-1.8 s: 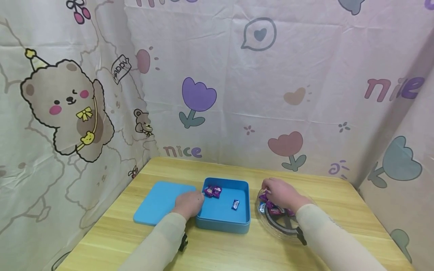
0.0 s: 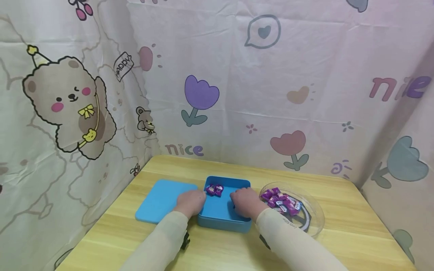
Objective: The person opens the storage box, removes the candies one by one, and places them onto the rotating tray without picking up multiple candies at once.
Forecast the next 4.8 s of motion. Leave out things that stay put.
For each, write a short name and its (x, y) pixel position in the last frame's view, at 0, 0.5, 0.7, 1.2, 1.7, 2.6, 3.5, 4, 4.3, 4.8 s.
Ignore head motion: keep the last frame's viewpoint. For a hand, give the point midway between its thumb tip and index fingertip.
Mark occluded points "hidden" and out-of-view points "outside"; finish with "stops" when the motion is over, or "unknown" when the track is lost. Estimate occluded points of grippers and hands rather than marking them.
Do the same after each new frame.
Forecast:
purple wrapped candy: (235, 206) (236, 204) (237, 204) (238, 202) (263, 198) (269, 212) stops
right hand: (230, 205) (227, 206) (227, 207) (232, 203) (260, 199) (264, 205) (227, 197) (214, 198) (212, 198) (215, 201)

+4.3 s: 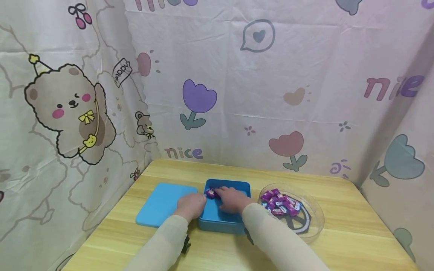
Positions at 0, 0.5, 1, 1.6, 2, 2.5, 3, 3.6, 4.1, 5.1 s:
purple wrapped candy: (218, 193) (220, 196) (226, 204) (233, 207) (250, 201) (279, 207) (280, 217) stops
right hand: (211, 200) (215, 203) (222, 208) (229, 209) (243, 203) (271, 212) (275, 220) (256, 206) (228, 200) (207, 195)

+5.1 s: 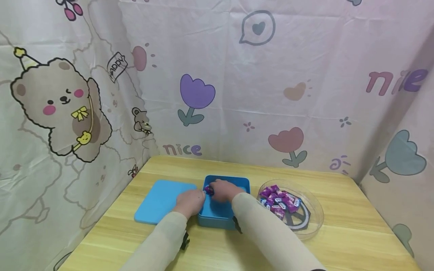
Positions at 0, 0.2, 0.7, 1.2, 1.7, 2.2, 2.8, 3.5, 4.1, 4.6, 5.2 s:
purple wrapped candy: (211, 188) (210, 190) (216, 196) (221, 199) (230, 203) (239, 196) (265, 197) hidden hidden hidden hidden
purple wrapped candy: (207, 190) (207, 190) (207, 190) (207, 190) (207, 190) (207, 190) (207, 190) (207, 190) (207, 190) (208, 201) (207, 203)
right hand: (206, 193) (206, 196) (211, 200) (216, 205) (225, 206) (234, 198) (262, 200) (254, 198) (222, 198) (206, 203) (206, 206)

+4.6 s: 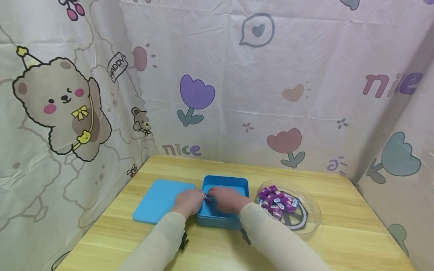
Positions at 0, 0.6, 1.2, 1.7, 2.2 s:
purple wrapped candy: (208, 199) (209, 202) (218, 202) (223, 203) (224, 205)
right hand: (206, 202) (205, 206) (213, 208) (218, 210) (219, 212)

